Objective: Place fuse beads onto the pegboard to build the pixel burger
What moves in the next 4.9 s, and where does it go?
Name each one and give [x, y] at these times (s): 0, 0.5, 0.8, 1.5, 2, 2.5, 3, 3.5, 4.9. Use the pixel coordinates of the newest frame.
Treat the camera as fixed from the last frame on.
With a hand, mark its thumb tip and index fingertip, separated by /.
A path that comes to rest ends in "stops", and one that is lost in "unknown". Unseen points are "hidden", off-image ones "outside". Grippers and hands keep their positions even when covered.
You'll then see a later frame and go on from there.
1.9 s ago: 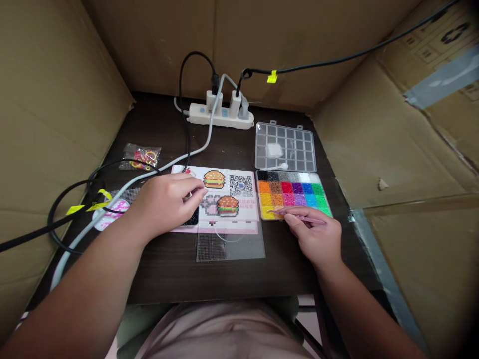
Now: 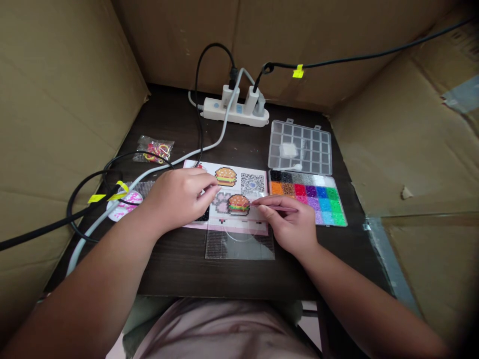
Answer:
pink tweezers: [272, 207] [272, 207] [272, 207] [319, 219] [315, 218] [318, 218] [318, 218] [316, 218] [274, 209]
right hand: [260, 204]/[256, 204] [260, 205]/[256, 204] [261, 205]/[256, 204] [304, 213]/[305, 213] [300, 213]/[299, 212] [303, 214]/[303, 213] [302, 213]/[303, 213] [301, 214]/[301, 214] [263, 206]/[259, 207]

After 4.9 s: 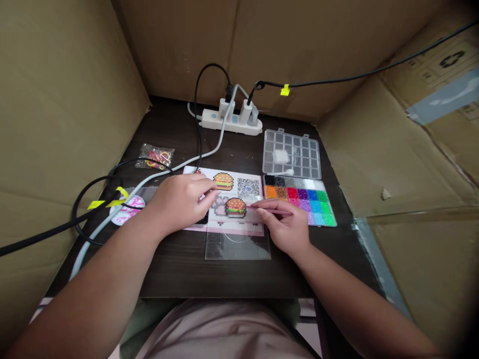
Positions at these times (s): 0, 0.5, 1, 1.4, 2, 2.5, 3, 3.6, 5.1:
pink tweezers: [269, 210] [269, 211] [268, 211] [269, 210] [269, 210] [321, 212] [308, 218] [307, 219] [277, 213]
right hand: [259, 208]/[255, 209] [258, 208]/[254, 209] [258, 208]/[254, 208] [257, 208]/[253, 208] [257, 208]/[253, 208] [304, 207]/[304, 205] [294, 212]/[294, 212] [294, 213]/[293, 214] [266, 211]/[263, 210]

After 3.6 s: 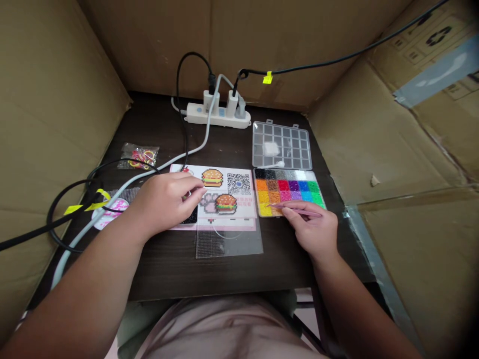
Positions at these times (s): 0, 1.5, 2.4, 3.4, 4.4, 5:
pink tweezers: [296, 210] [265, 207] [259, 205] [258, 203] [313, 201] [294, 208]
right hand: [283, 206]/[282, 206] [255, 205]/[252, 205] [248, 203]/[243, 203] [248, 202]/[244, 203] [297, 197]/[295, 194] [282, 205]/[282, 204]

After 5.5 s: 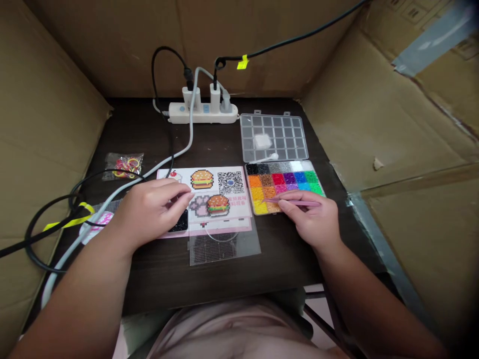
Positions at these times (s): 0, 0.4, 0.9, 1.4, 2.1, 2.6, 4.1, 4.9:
pink tweezers: [292, 202] [291, 200] [290, 201] [290, 199] [292, 201] [291, 200] [252, 203] [252, 202]
right hand: [279, 199]/[279, 200] [278, 199]/[277, 199] [278, 198]/[276, 200] [280, 196]/[281, 198] [278, 198]/[277, 201] [277, 198]/[276, 201] [241, 201]/[237, 202] [241, 200]/[236, 201]

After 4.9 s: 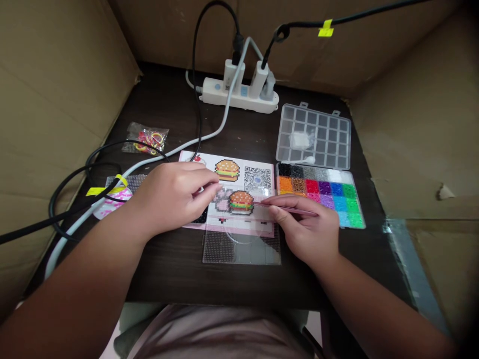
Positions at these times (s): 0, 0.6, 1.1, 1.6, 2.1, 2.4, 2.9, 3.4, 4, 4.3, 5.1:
pink tweezers: [286, 208] [286, 208] [287, 209] [285, 208] [286, 208] [289, 208] [308, 203] [313, 200] [329, 197] stops
right hand: [271, 204]/[267, 204] [273, 203]/[267, 203] [273, 203]/[268, 204] [272, 203]/[266, 204] [272, 204]/[267, 203] [275, 204]/[272, 204] [290, 197]/[289, 195] [294, 195]/[293, 192] [311, 190]/[309, 187] stops

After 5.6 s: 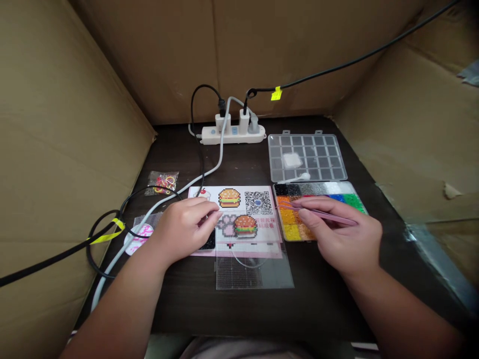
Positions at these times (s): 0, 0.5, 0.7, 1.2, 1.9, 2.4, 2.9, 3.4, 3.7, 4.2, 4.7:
pink tweezers: [318, 213] [318, 214] [318, 213] [320, 214] [318, 214] [318, 214] [365, 193] [354, 193] [345, 189] [345, 197] [338, 196]
right hand: [300, 208]/[298, 205] [301, 208]/[298, 205] [300, 209]/[299, 204] [301, 209]/[300, 205] [301, 209]/[298, 205] [300, 209]/[298, 206] [343, 183]/[345, 179] [331, 185]/[333, 182] [328, 184]/[328, 186] [328, 192]/[327, 196] [322, 193]/[323, 196]

